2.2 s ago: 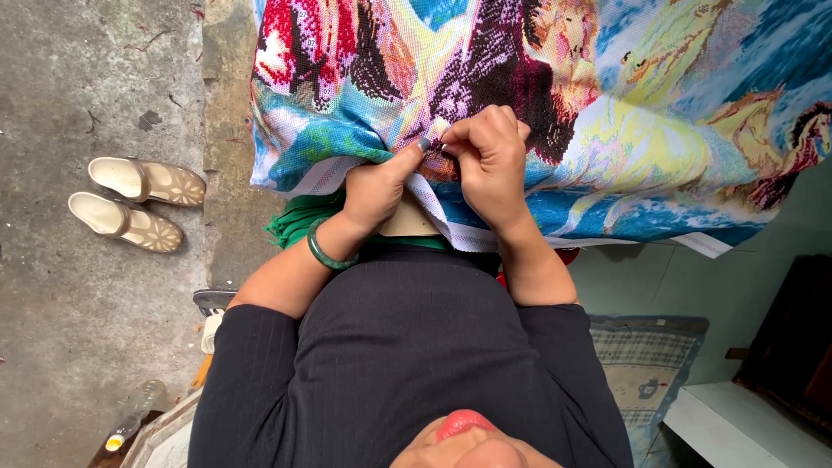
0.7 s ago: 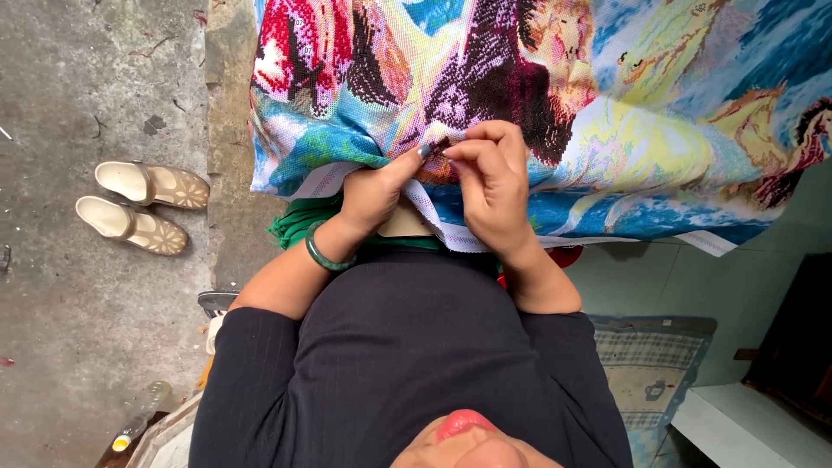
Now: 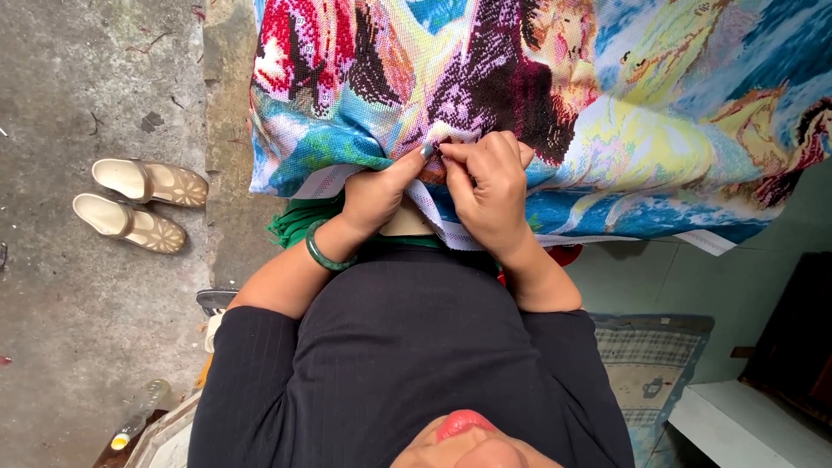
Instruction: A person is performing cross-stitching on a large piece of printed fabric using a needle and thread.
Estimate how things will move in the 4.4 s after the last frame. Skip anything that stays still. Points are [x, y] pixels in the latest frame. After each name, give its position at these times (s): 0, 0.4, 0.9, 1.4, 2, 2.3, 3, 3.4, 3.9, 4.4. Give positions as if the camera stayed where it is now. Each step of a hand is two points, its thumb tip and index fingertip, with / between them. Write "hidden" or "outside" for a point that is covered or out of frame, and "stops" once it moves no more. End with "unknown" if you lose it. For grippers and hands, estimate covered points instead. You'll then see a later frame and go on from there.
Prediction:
sewing needle with thread: [437, 147] [436, 146] [431, 152] [432, 155] [437, 157] [441, 154] [444, 152] [504, 123] [448, 189] [442, 148]
left hand: [424, 156]/[417, 145] [426, 156]/[419, 141] [436, 142]/[419, 141] [431, 146]/[415, 139] [433, 157]/[421, 147] [438, 154]/[426, 140] [439, 149]/[436, 164] [427, 120]/[415, 146] [428, 154]/[425, 146] [433, 152]/[424, 141]
right hand: [447, 157]/[442, 150] [446, 152]/[442, 149] [435, 155]/[436, 155] [436, 155]/[437, 157] [439, 158]/[440, 157] [447, 157]/[447, 157] [448, 146]/[476, 127] [527, 122]/[512, 130] [463, 189]/[455, 184] [449, 153]/[447, 147]

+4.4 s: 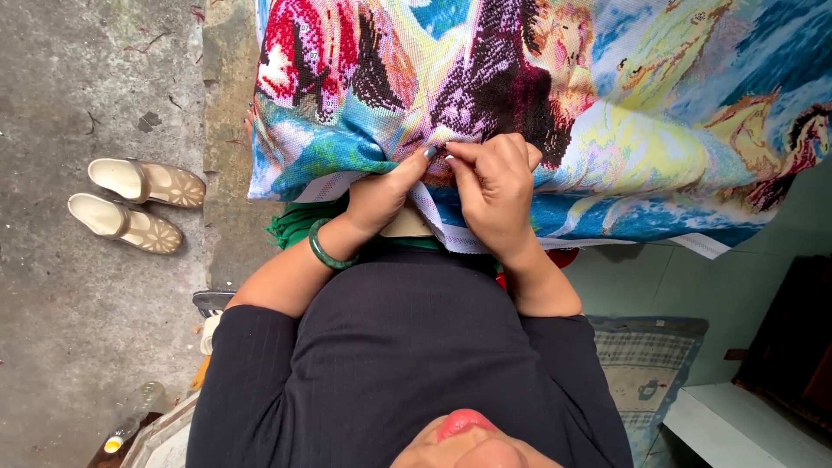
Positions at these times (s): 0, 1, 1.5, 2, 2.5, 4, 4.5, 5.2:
sewing needle with thread: [443, 149] [440, 148] [443, 148] [438, 144] [513, 154] [441, 148] [444, 148] [470, 152]
right hand: [450, 155]/[448, 149] [453, 152]/[447, 149] [450, 145]/[454, 148] [431, 145]/[438, 121] [529, 147]/[518, 163] [453, 154]/[448, 149] [451, 143]/[453, 147] [481, 141]/[474, 162]

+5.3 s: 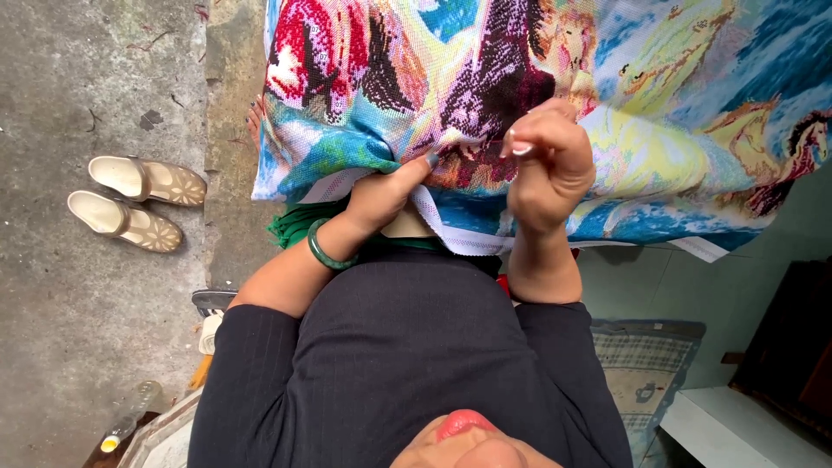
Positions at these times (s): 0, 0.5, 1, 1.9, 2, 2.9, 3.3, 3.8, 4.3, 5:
sewing needle with thread: [510, 142] [449, 150] [444, 145] [445, 146] [445, 146] [490, 124] [443, 150] [442, 144] stops
left hand: [439, 153]/[422, 147] [434, 146]/[417, 135] [437, 145]/[420, 135] [430, 152]/[415, 141] [430, 151]/[415, 140] [422, 151]/[421, 151] [430, 147]/[412, 138] stops
right hand: [523, 128]/[512, 143] [460, 151]/[455, 150] [453, 148]/[450, 143] [450, 144]/[455, 148] [449, 144]/[455, 149] [504, 120]/[498, 118] [456, 151]/[447, 147] [451, 149]/[448, 144] [450, 149]/[452, 148] [439, 140]/[453, 115]

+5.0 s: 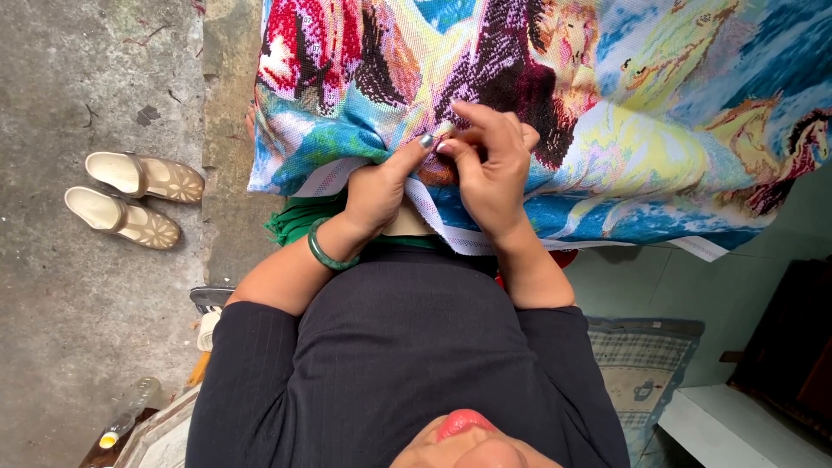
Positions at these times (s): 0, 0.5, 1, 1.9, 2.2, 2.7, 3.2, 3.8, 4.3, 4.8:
sewing needle with thread: [441, 139] [493, 142] [446, 142] [441, 137] [442, 140] [443, 145] [420, 166] [481, 161] [459, 163] [442, 156]
left hand: [430, 149]/[415, 138] [410, 138]/[405, 132] [423, 145]/[411, 139] [431, 152]/[417, 139] [429, 145]/[416, 135] [431, 151]/[415, 136] [431, 141]/[409, 148] [420, 132]/[414, 128] [435, 145]/[428, 145] [429, 156]/[432, 147]
right hand: [437, 137]/[451, 110] [515, 130]/[495, 146] [454, 143]/[450, 137] [449, 140]/[447, 139] [448, 141]/[451, 139] [443, 140]/[452, 146] [421, 167]/[425, 165] [488, 165]/[485, 162] [468, 170]/[465, 167] [446, 165]/[448, 160]

